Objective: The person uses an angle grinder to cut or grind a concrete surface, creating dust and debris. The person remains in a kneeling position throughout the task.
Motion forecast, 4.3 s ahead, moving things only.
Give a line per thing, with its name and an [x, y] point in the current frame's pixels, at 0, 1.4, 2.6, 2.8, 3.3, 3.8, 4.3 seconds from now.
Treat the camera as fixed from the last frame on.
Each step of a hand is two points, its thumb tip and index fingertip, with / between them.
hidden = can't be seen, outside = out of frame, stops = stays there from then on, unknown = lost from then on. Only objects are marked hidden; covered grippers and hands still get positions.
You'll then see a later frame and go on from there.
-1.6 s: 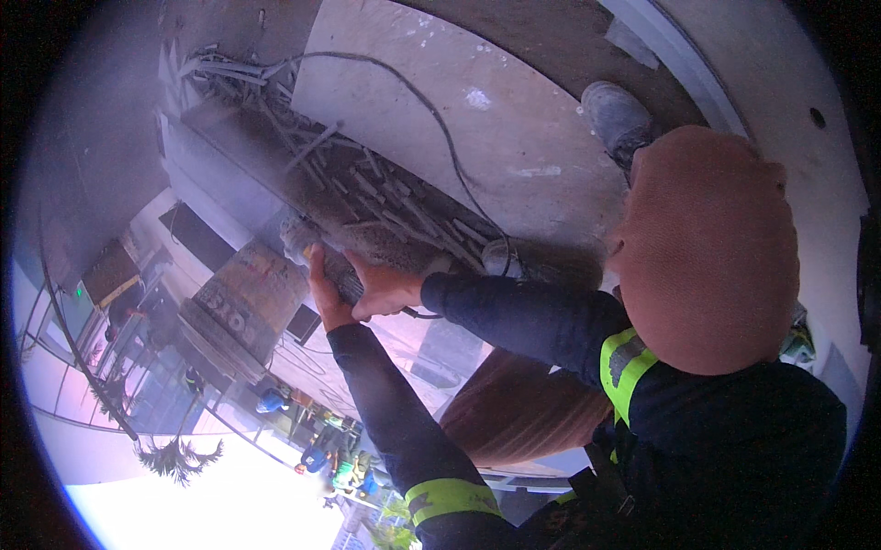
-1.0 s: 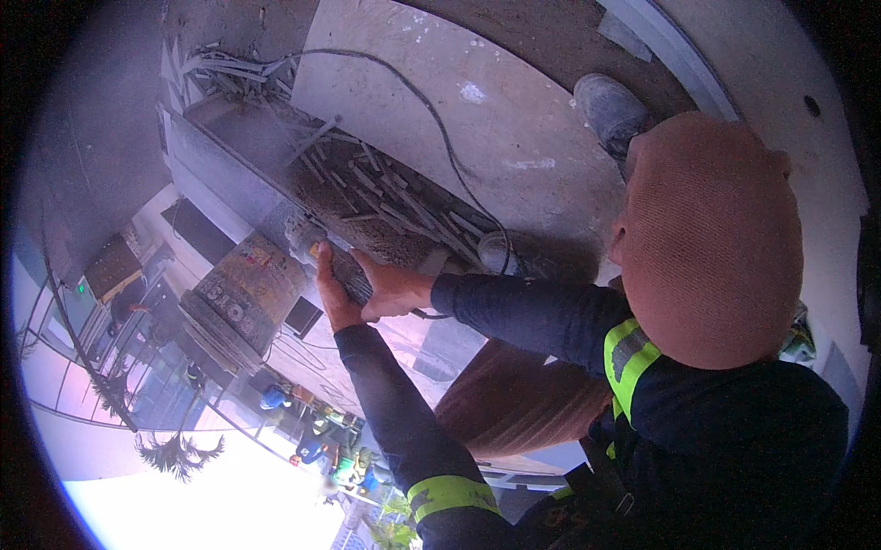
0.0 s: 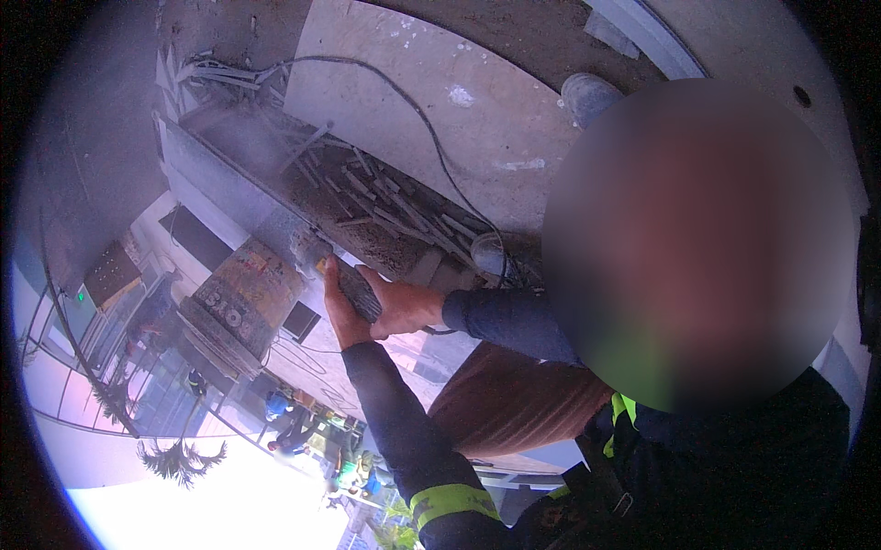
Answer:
corded angle grinder: [336, 271] [317, 257] [329, 266] stops
left hand: [330, 260]/[347, 257] [312, 241]/[329, 235] [321, 252]/[339, 248] [321, 251]/[340, 246] [324, 254]/[340, 250] [323, 253]/[341, 248] [322, 249]/[340, 242]
right hand: [380, 336]/[370, 264] [360, 314]/[351, 249] [374, 326]/[364, 258] stops

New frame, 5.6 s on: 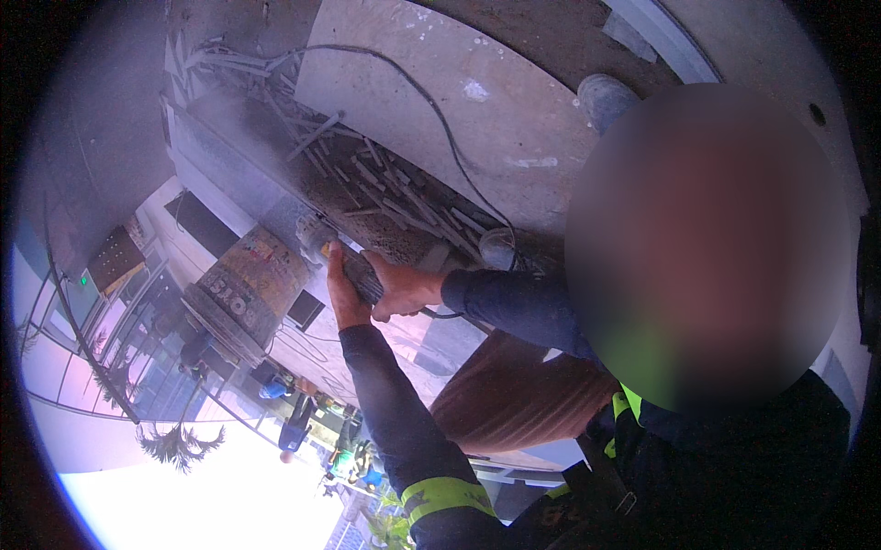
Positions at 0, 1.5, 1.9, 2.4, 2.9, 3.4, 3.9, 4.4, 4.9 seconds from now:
right hand: [384, 318]/[374, 253] [390, 326]/[380, 260] [396, 328]/[386, 266] [386, 321]/[377, 259] [372, 315]/[369, 252] [380, 317]/[373, 252] [391, 326]/[382, 257] [397, 331]/[387, 263] [388, 325]/[380, 259]

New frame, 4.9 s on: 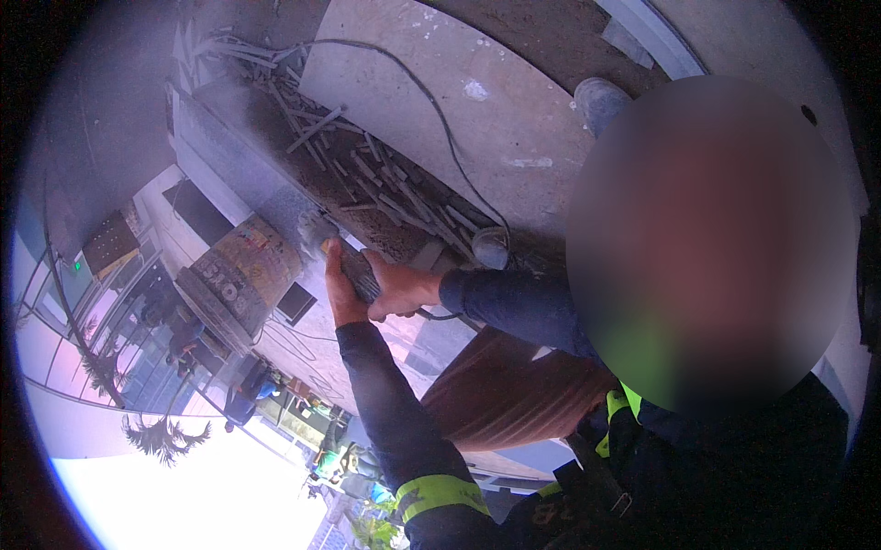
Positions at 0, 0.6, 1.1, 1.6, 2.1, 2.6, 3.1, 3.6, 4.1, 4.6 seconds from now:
right hand: [378, 317]/[374, 251] [371, 309]/[367, 247] [384, 320]/[378, 253] [391, 326]/[383, 261] [384, 323]/[378, 258] [371, 312]/[366, 250] [373, 313]/[370, 256] [381, 322]/[378, 261] [388, 327]/[381, 258] [392, 328]/[385, 262]

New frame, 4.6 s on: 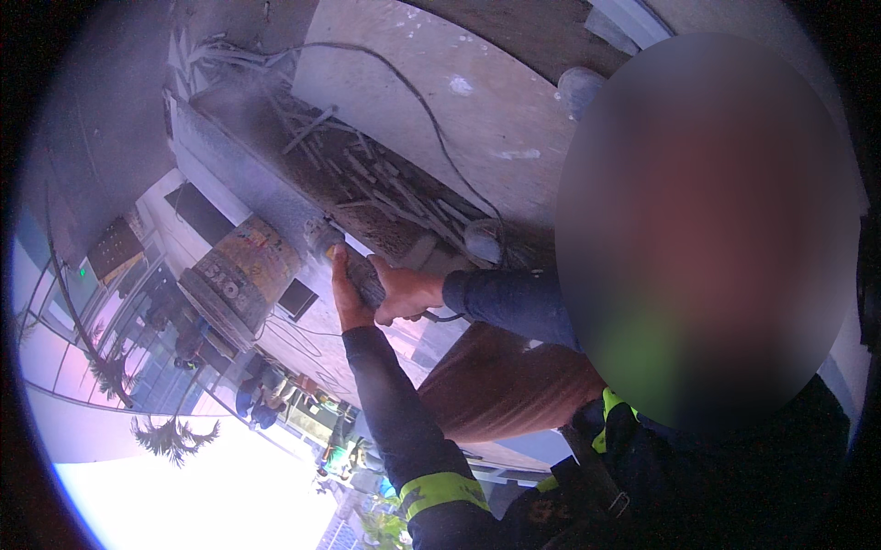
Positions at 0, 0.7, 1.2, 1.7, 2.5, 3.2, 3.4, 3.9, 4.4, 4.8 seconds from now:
right hand: [385, 322]/[378, 258] [369, 310]/[365, 256] [376, 312]/[371, 254] [383, 321]/[379, 263] [385, 326]/[380, 264] [374, 314]/[373, 264] stops

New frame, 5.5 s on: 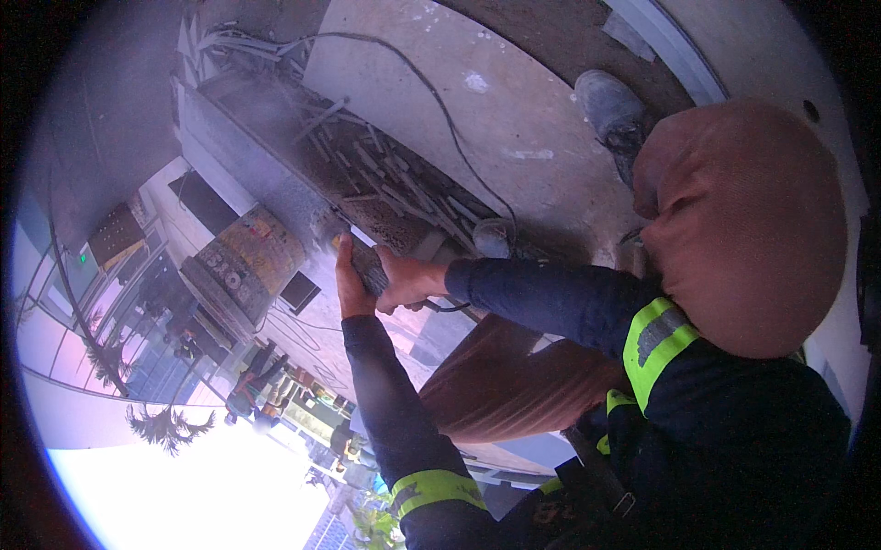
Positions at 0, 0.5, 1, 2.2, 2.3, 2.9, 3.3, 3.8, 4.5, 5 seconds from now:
corded angle grinder: [351, 247] [354, 251] [357, 254] [349, 248] [354, 248] [328, 210] [338, 132] [395, 142] [439, 166] [447, 150]
beige fluted ceramic pot: hidden hidden hidden hidden hidden hidden hidden [630, 289] [630, 289] [665, 254]
left hand: [342, 236]/[366, 234] [348, 240]/[369, 237] [347, 242]/[369, 238] [349, 234]/[369, 230] [351, 235]/[371, 231] [327, 219]/[353, 203] [307, 207]/[331, 192] [376, 334]/[396, 318] [616, 384]/[605, 376] [673, 291]/[655, 285]
right hand: [384, 312]/[382, 255] [390, 318]/[389, 259] [392, 318]/[390, 262] [389, 306]/[381, 249] [391, 307]/[383, 246] [378, 280]/[364, 207] [372, 187]/[357, 141] [393, 173]/[393, 134] [484, 246]/[480, 177] [501, 173]/[505, 163]

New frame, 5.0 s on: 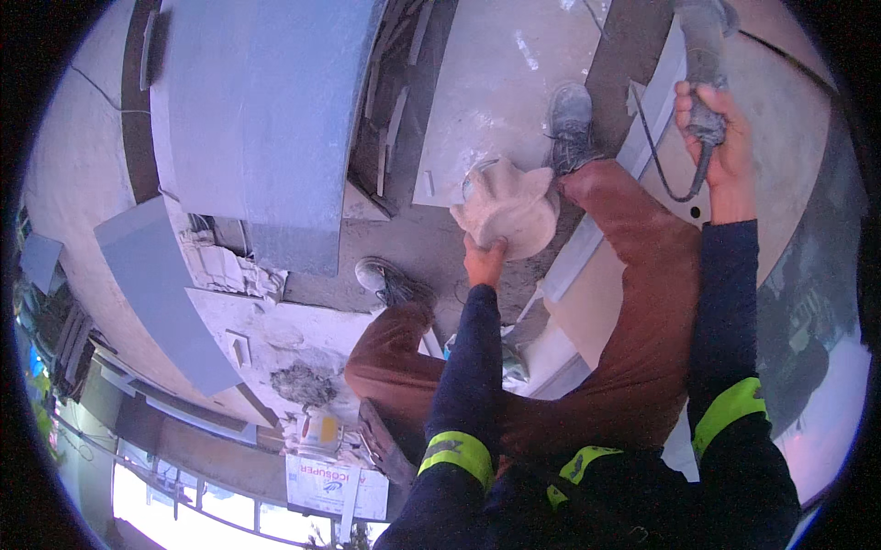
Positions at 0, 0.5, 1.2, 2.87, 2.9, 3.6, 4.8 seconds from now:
corded angle grinder: [703, 58] [661, 74] [636, 154] [669, 150] [670, 158] [684, 270] [694, 315]
beige fluted ceramic pot: [508, 209] [488, 259] [449, 323] hidden hidden hidden hidden
left hand: [501, 240]/[475, 227] [476, 295]/[460, 275] [420, 305]/[401, 275] [472, 531]/[485, 517] [474, 536]/[483, 522] [530, 184]/[557, 149] [446, 289]/[443, 280]
right hand: [707, 91]/[691, 84] [668, 114]/[648, 103] [619, 198]/[603, 173] [609, 197]/[618, 153] [616, 202]/[622, 163] [619, 312]/[640, 253] [626, 360]/[660, 289]

